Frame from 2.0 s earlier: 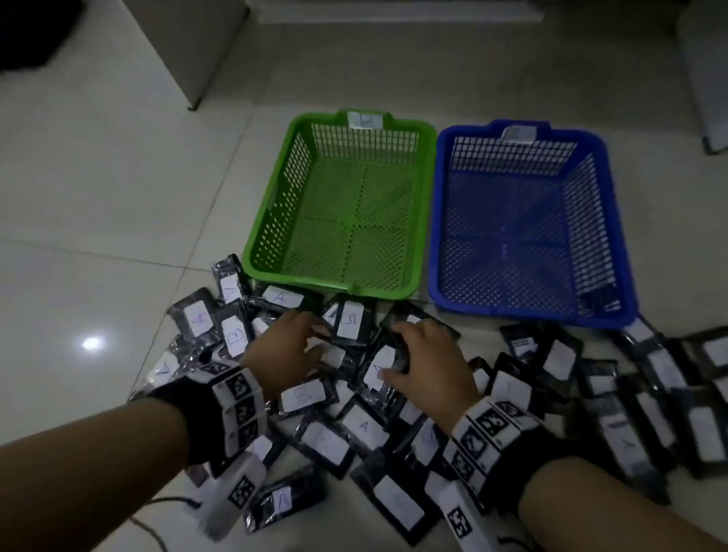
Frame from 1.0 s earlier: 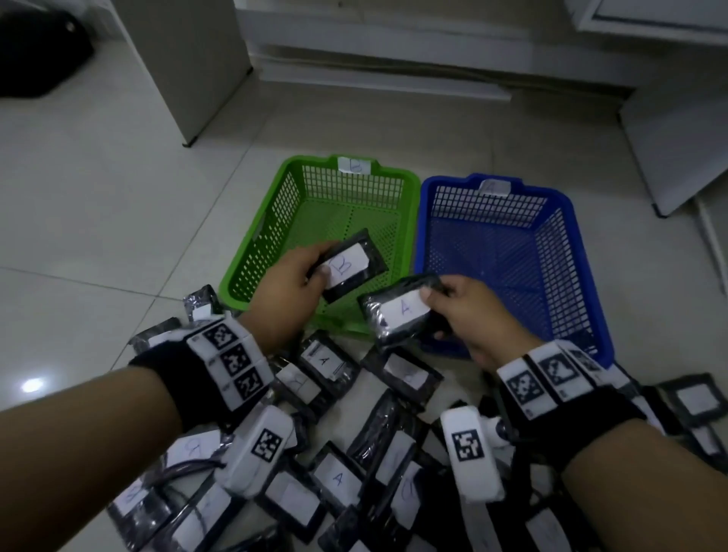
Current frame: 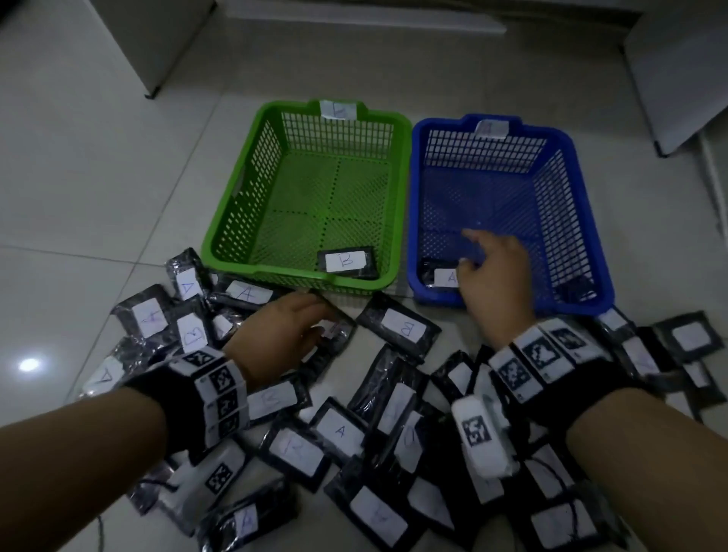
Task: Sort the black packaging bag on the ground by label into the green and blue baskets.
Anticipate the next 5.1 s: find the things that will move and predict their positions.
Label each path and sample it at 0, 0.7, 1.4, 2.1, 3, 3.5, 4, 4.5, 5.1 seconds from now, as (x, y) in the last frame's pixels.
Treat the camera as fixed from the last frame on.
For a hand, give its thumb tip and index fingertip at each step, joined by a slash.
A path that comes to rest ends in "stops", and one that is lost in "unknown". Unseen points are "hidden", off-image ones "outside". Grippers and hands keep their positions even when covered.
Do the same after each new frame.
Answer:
black bag labeled A: (329, 330) (332, 347) (302, 232) (480, 280) (461, 285) (461, 285) hidden hidden hidden
black bag labeled B: (400, 326) (398, 325) (356, 253) (359, 252) (359, 252) (359, 252) (359, 252) hidden hidden
black bag labeled B: (396, 407) (396, 407) (396, 407) (396, 407) (396, 399) (381, 332) (346, 213) (374, 252) (353, 257)
black bag labeled A: hidden hidden hidden (497, 383) (496, 394) (458, 321) (466, 260) (460, 272) (467, 272)
black bag labeled B: (375, 381) (375, 381) (375, 381) (375, 381) (375, 381) (375, 381) (375, 381) (375, 381) (390, 357)
left hand: (322, 335)/(336, 322) (328, 348)/(336, 329) (296, 232)/(302, 205) (457, 274)/(474, 262) (404, 389)/(413, 356) (387, 284)/(391, 264) (336, 189)/(335, 175) (362, 242)/(374, 229) (381, 393)/(394, 336)
right hand: (468, 257)/(468, 233) (409, 340)/(420, 312) (360, 245)/(353, 219) (515, 302)/(515, 300) (474, 374)/(482, 350) (477, 278)/(476, 280) (499, 252)/(509, 230) (477, 277)/(475, 256) (444, 390)/(460, 344)

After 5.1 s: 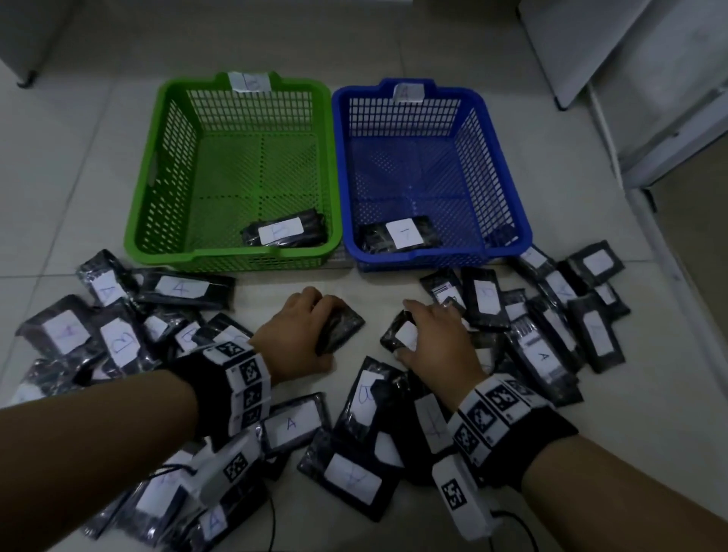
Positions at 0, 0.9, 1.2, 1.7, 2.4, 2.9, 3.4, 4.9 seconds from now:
black bag labeled B: (339, 326) (277, 196) (228, 202) (209, 225) (209, 225) (209, 225) (209, 225) hidden
black bag labeled B: (404, 333) (358, 212) (291, 202) (259, 218) (259, 218) (259, 218) (259, 218) hidden
black bag labeled B: (222, 392) (222, 392) (222, 392) (222, 392) (219, 384) (166, 193) (190, 215) (198, 225)
black bag labeled B: (244, 346) (244, 346) (244, 346) (244, 346) (230, 320) (268, 187) (278, 194) (255, 215)
black bag labeled B: (121, 339) (121, 339) (121, 339) (121, 339) (121, 339) hidden hidden (185, 185)
black bag labeled B: (191, 337) (191, 337) (191, 337) (191, 337) (191, 337) (191, 337) (191, 337) (278, 180)
left hand: (336, 362)/(341, 306) (269, 209)/(263, 174) (214, 219)/(230, 205) (194, 289)/(196, 279) (202, 384)/(204, 363) (154, 213)/(142, 183) (179, 223)/(189, 209) (155, 191)/(137, 165)
right hand: (396, 348)/(405, 302) (362, 206)/(359, 183) (298, 203)/(303, 183) (274, 254)/(254, 245) (233, 332)/(237, 304) (280, 192)/(274, 168) (291, 213)/(291, 190) (280, 201)/(284, 193)

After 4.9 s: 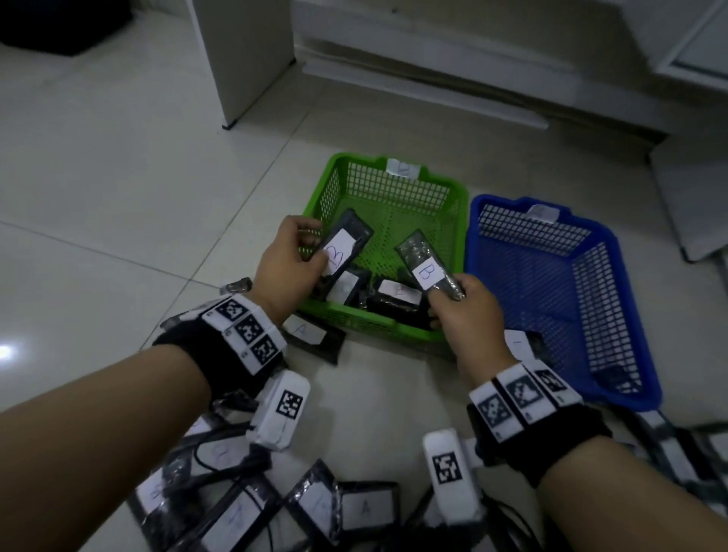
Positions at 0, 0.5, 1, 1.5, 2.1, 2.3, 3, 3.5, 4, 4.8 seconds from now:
black bag labeled B: (340, 247) (334, 276) stops
black bag labeled B: (428, 270) (382, 286) (375, 282) stops
black bag labeled A: hidden hidden (247, 310) (254, 316) (356, 321) (448, 325) (501, 316) (495, 305) stops
black bag labeled A: (308, 332) (308, 332) (299, 328) (301, 351) (460, 302) (540, 311) (544, 332) stops
black bag labeled B: (591, 440) (591, 440) (591, 440) (591, 440) (591, 440) (591, 440) (591, 440) (590, 438) (595, 439) (404, 290)
black bag labeled B: hidden hidden hidden hidden hidden hidden (698, 419) (634, 402) (678, 419) (465, 301)
left hand: (325, 251)/(319, 227) (294, 276)/(310, 265) (245, 320)/(211, 285) (247, 319)/(229, 286) (371, 287)/(360, 265) (467, 294)/(460, 285) (552, 333)/(553, 321) (616, 460)/(576, 421) (617, 476)/(585, 445) (427, 323)/(408, 303)
right hand: (427, 290)/(432, 284) (396, 305)/(408, 279) (320, 349)/(310, 325) (317, 364)/(322, 345) (473, 334)/(486, 320) (553, 338)/(562, 323) (695, 389)/(676, 376) (633, 414)/(641, 387) (686, 427)/(670, 424) (488, 322)/(487, 294)

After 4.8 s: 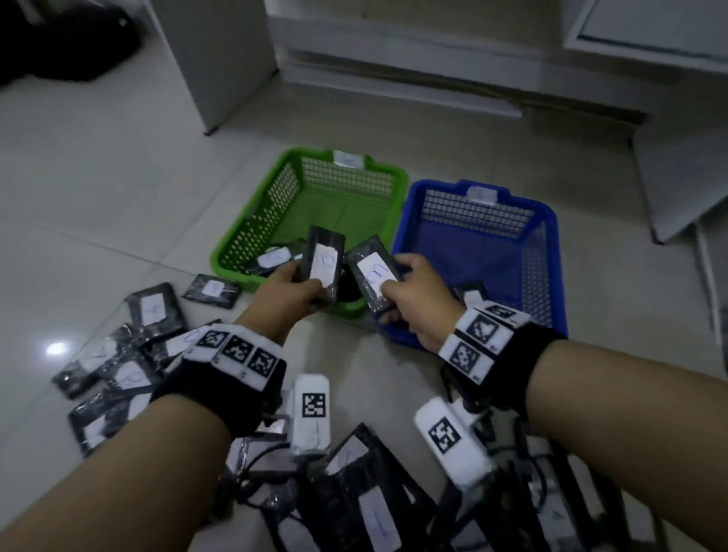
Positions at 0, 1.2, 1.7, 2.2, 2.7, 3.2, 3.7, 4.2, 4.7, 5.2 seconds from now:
black bag labeled B: (323, 264) (276, 250) (276, 250) (276, 250) (276, 250) (276, 250) (276, 250) (276, 250) (276, 250) hidden
black bag labeled B: (375, 273) (361, 246) stops
large black bag labeled A: (379, 518) (378, 522) (391, 443) (438, 324) (457, 281) stops
black bag labeled A: hidden (437, 428) (450, 389) (495, 320) (497, 315) (501, 321) stops
black bag labeled B: (471, 393) (471, 393) (471, 393) (471, 393) (471, 393) (467, 401) (481, 411) (420, 304) (336, 255) (335, 263)
black bag labeled A: (547, 502) (547, 502) (547, 502) (547, 502) (547, 502) (541, 498) (542, 472) (470, 293) (416, 295) (418, 295)
black bag labeled A: hidden hidden (393, 492) (393, 492) (393, 492) (393, 492) (393, 492) (393, 492) (393, 492) (381, 477)
left hand: (325, 289)/(317, 274) (375, 473)/(380, 438) (380, 387)/(378, 381) (405, 297)/(415, 280) (441, 299)/(433, 274) (480, 419)/(456, 376) (488, 424)/(476, 399) (424, 306)/(427, 300) (332, 270)/(322, 247) (357, 466)/(346, 413)
right hand: (381, 288)/(386, 263) (442, 452)/(443, 413) (441, 367)/(442, 354) (506, 317)/(515, 278) (515, 327)/(507, 303) (533, 505)/(547, 454) (535, 457)/(541, 446) (479, 292)/(471, 279) (430, 315)/(437, 290) (370, 495)/(381, 451)

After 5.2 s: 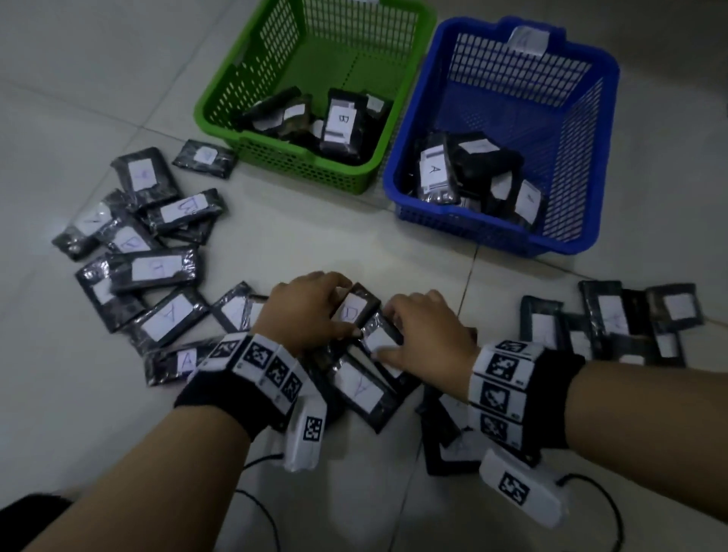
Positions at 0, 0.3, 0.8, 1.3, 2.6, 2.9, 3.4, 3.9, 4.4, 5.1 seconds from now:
black bag labeled B: (354, 310) (352, 312) (341, 202) (359, 113) (375, 120) (375, 120) (375, 120) (375, 120) hidden hidden
black bag labeled A: (383, 341) (376, 343) (426, 209) (439, 146) (425, 154) stops
black bag labeled A: (456, 354) (456, 354) (456, 354) (456, 354) (495, 316) (509, 298) (531, 183) hidden hidden (544, 206)
black bag labeled B: (543, 327) (543, 327) (543, 327) (543, 327) (541, 335) (542, 342) (580, 293) (459, 173) (356, 107) (366, 108)
black bag labeled B: hidden hidden hidden hidden hidden hidden (574, 381) (574, 381) (574, 381) (561, 367)
left hand: (360, 332)/(351, 285) (357, 337)/(339, 293) (351, 196)/(340, 175) (358, 125)/(340, 97) (500, 292)/(496, 278) (516, 260)/(500, 243) (518, 168)/(509, 149) (328, 169)/(322, 157) (304, 197)/(309, 171) (466, 414)/(479, 363)
right hand: (372, 355)/(385, 320) (376, 369)/(392, 320) (430, 198)/(436, 182) (438, 172)/(454, 137) (524, 368)/(550, 294) (529, 333)/(542, 299) (574, 274)/(602, 234) (454, 158)/(462, 134) (378, 133)/(379, 105) (559, 388)/(566, 341)

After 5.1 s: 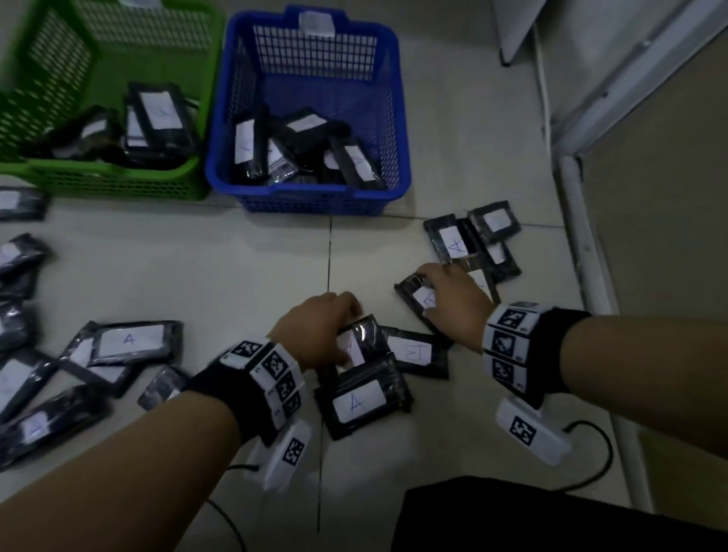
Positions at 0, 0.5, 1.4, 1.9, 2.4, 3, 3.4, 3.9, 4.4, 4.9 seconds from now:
black bag labeled A: (356, 345) (346, 231) (339, 187) (335, 165) stops
black bag labeled B: (423, 298) (408, 257) (221, 131) (136, 111) stops
black bag labeled A: (128, 339) (128, 339) (128, 339) (128, 339) (142, 336) (179, 169) (276, 125) (293, 145) stops
black bag labeled A: (251, 385) (251, 385) (251, 385) (251, 385) (252, 381) (285, 162) (347, 124) (340, 137) stops
black bag labeled A: (450, 240) (450, 240) (450, 240) (450, 240) (450, 240) (450, 240) (450, 240) (450, 240) (458, 240) (427, 228)
black bag labeled A: (479, 281) (479, 281) (479, 281) (479, 281) (479, 281) (479, 281) (479, 281) (479, 281) (473, 288) (463, 235)
left hand: (352, 366)/(354, 319) (340, 220)/(350, 209) (118, 189)/(119, 165) (120, 304)/(128, 282) (142, 346)/(141, 313) (175, 185)/(161, 153) (281, 143)/(272, 117) (362, 192)/(374, 178) (451, 252)/(445, 205) (428, 219)/(430, 201)
right hand: (426, 316)/(422, 275) (399, 231)/(404, 228) (219, 132)/(207, 110) (191, 219)/(170, 200) (236, 388)/(223, 348) (296, 131)/(286, 119) (365, 140)/(371, 120) (447, 196)/(432, 189) (462, 306)/(489, 285) (458, 245)/(456, 233)

